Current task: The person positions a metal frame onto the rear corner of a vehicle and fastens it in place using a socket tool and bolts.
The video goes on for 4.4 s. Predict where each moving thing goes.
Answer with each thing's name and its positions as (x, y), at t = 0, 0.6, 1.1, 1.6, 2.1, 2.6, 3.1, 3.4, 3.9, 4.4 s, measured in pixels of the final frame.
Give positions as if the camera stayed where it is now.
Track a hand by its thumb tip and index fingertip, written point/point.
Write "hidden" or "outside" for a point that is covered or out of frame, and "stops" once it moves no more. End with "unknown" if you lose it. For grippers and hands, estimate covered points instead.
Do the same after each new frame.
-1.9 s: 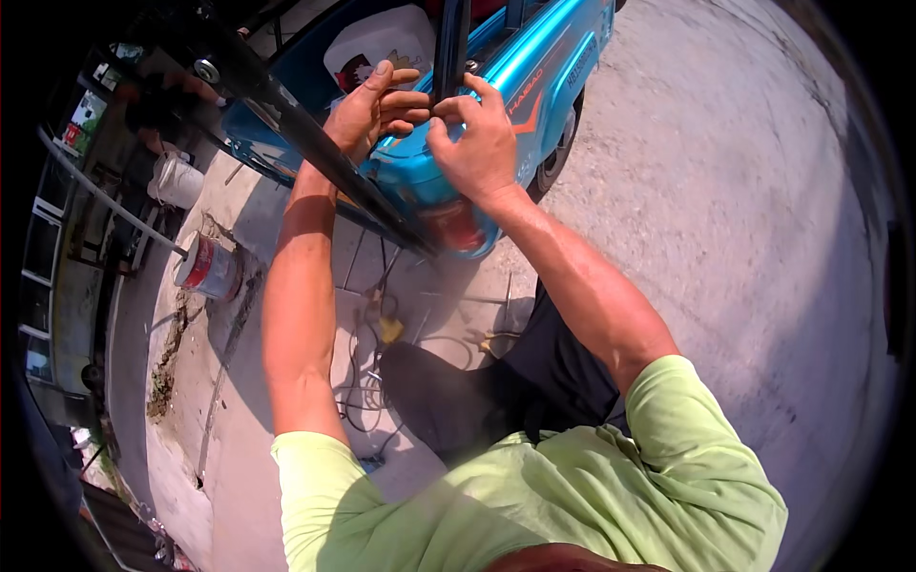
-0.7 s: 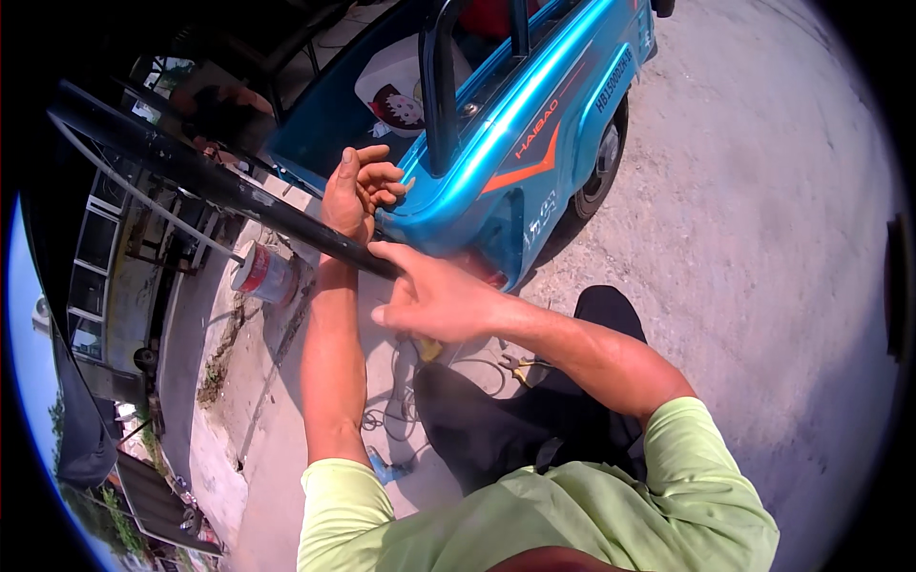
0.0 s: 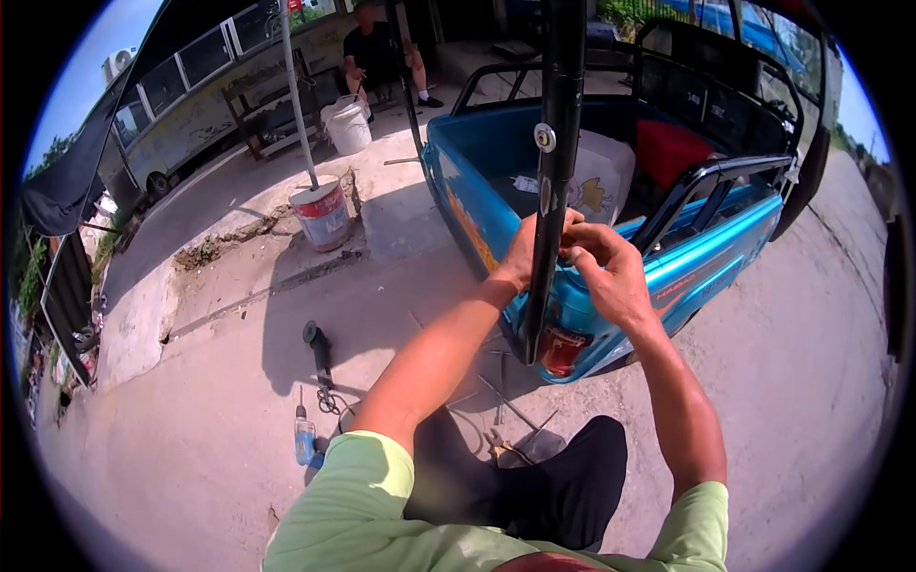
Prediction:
left hand: (568, 211)/(579, 218) (574, 200)/(589, 218) (510, 178)/(583, 213) (527, 174)/(582, 214) (524, 177)/(580, 218) (525, 176)/(578, 219) (520, 177)/(576, 216) stops
right hand: (576, 252)/(567, 233) (675, 210)/(690, 210) (653, 192)/(651, 205) (654, 191)/(654, 205) (652, 194)/(654, 207) (643, 203)/(655, 208) stops

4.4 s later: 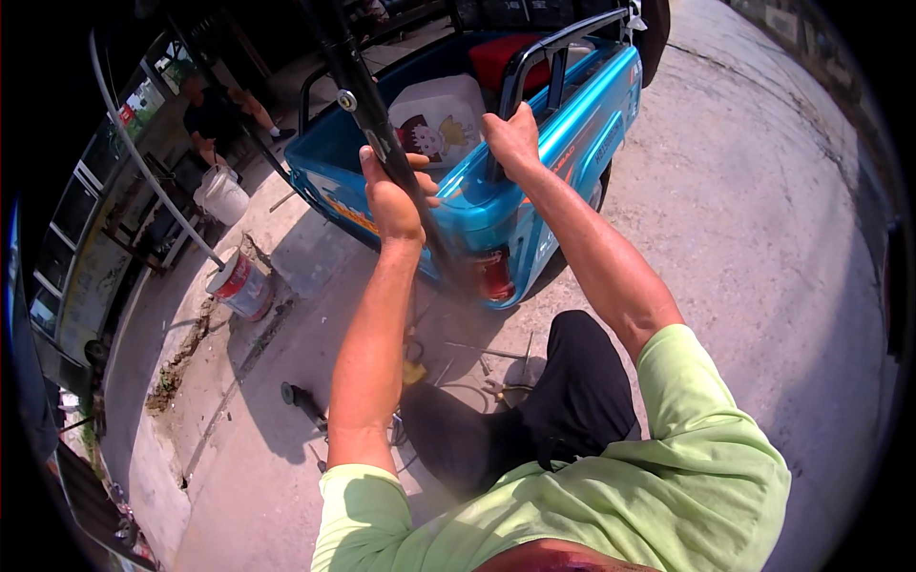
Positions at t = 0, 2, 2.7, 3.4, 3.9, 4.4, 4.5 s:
left hand: (357, 154)/(425, 161) (356, 158)/(423, 164) (355, 160)/(422, 166) (356, 162)/(422, 167) (371, 169)/(424, 174) (389, 279)/(382, 211) (383, 286)/(371, 209)

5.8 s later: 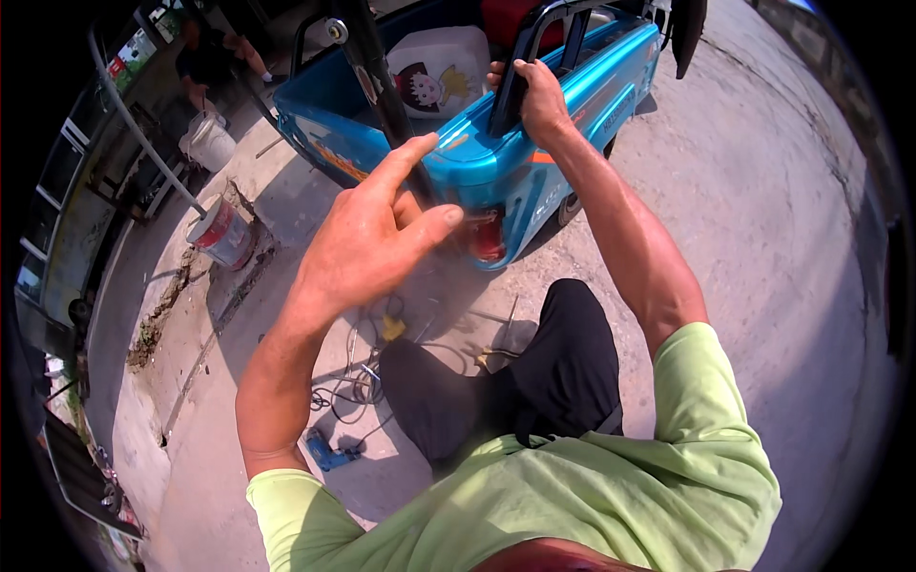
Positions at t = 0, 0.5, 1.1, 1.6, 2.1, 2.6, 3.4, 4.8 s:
left hand: (449, 216)/(424, 137) (530, 120)/(497, 87) (526, 126)/(494, 95) (527, 134)/(490, 104) (491, 191)/(471, 158) (445, 287)/(452, 278) (456, 335)/(463, 332) (461, 339)/(466, 344)

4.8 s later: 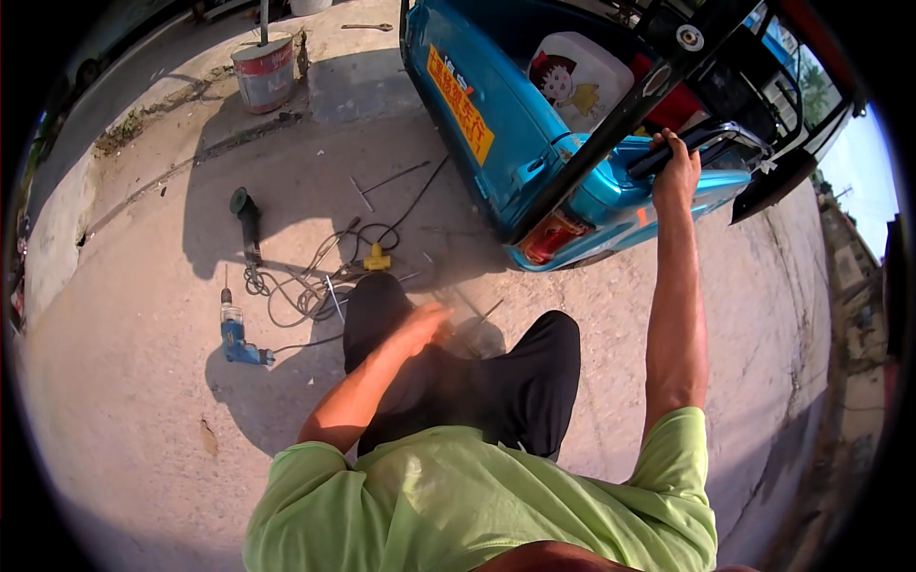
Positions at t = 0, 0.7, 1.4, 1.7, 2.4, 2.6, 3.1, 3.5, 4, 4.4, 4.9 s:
left hand: (451, 311)/(451, 317) (477, 211)/(480, 207) (522, 201)/(510, 177) (514, 203)/(506, 187) (505, 206)/(506, 181) (557, 208)/(569, 164) (568, 213)/(577, 154) (565, 206)/(572, 153) (647, 230)/(636, 175) (655, 192)/(644, 148) (652, 190)/(647, 145)
right hand: (673, 133)/(670, 131) (670, 132)/(668, 135) (668, 132)/(670, 137) (666, 131)/(666, 135) (665, 130)/(667, 138) (666, 131)/(668, 139) (661, 130)/(665, 137) (666, 131)/(663, 138) (695, 142)/(663, 130) stops

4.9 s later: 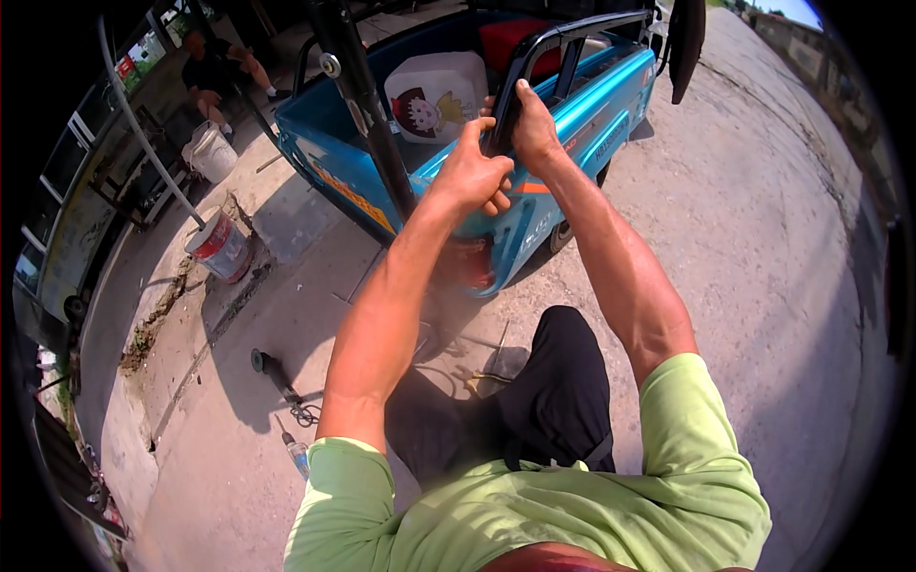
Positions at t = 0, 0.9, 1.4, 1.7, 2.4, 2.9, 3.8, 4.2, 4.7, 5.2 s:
Y-shaped socket wrench: hidden hidden hidden hidden (458, 347) (458, 347) (458, 347) (458, 347) (421, 335) (378, 319)
left hand: (508, 165)/(486, 125) (384, 230)/(393, 229) (417, 200)/(418, 203) (436, 223)/(437, 226) (385, 362)/(388, 364) (427, 372)/(429, 377) (441, 346)/(436, 346) (449, 355)/(446, 349) (426, 341)/(427, 346) (375, 316)/(385, 310)
right hand: (525, 81)/(491, 96) (503, 91)/(499, 96) (502, 96)/(501, 97) (506, 86)/(503, 91) (511, 84)/(507, 82) (523, 79)/(524, 78) (512, 84)/(512, 86) (528, 82)/(524, 83) (507, 113)/(522, 112) (495, 108)/(510, 104)

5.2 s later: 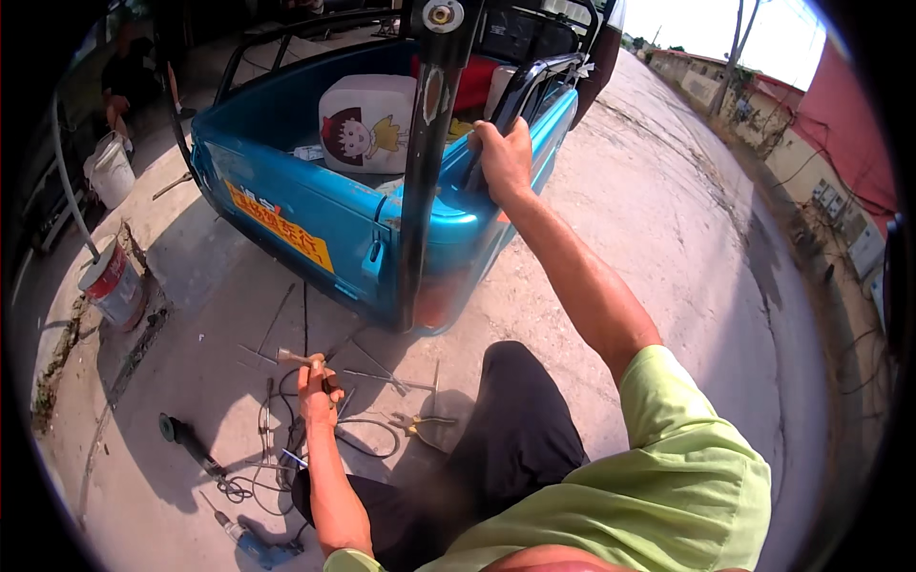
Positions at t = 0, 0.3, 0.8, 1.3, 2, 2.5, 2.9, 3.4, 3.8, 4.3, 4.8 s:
Y-shaped socket wrench: (315, 362) (318, 341) (327, 333) (335, 337) (330, 343) (329, 338) (340, 344) (337, 339) (322, 340) (339, 349) (317, 344)
left hand: (311, 358)/(319, 349) (323, 336)/(327, 336) (336, 331)/(339, 335) (348, 331)/(356, 332) (340, 331)/(342, 332) (337, 322)/(351, 327) (350, 329)/(347, 318) (351, 335)/(326, 341) (344, 335)/(340, 331) (345, 341)/(338, 331) (323, 339)/(325, 332)
right hand: (488, 122)/(499, 121) (503, 102)/(504, 109) (514, 103)/(514, 111) (521, 102)/(514, 102) (515, 105)/(510, 107) (520, 103)/(514, 104) (518, 106)/(513, 106) (502, 107)/(498, 118) (501, 108)/(499, 115) (514, 104)/(512, 106) (509, 106)/(506, 110)

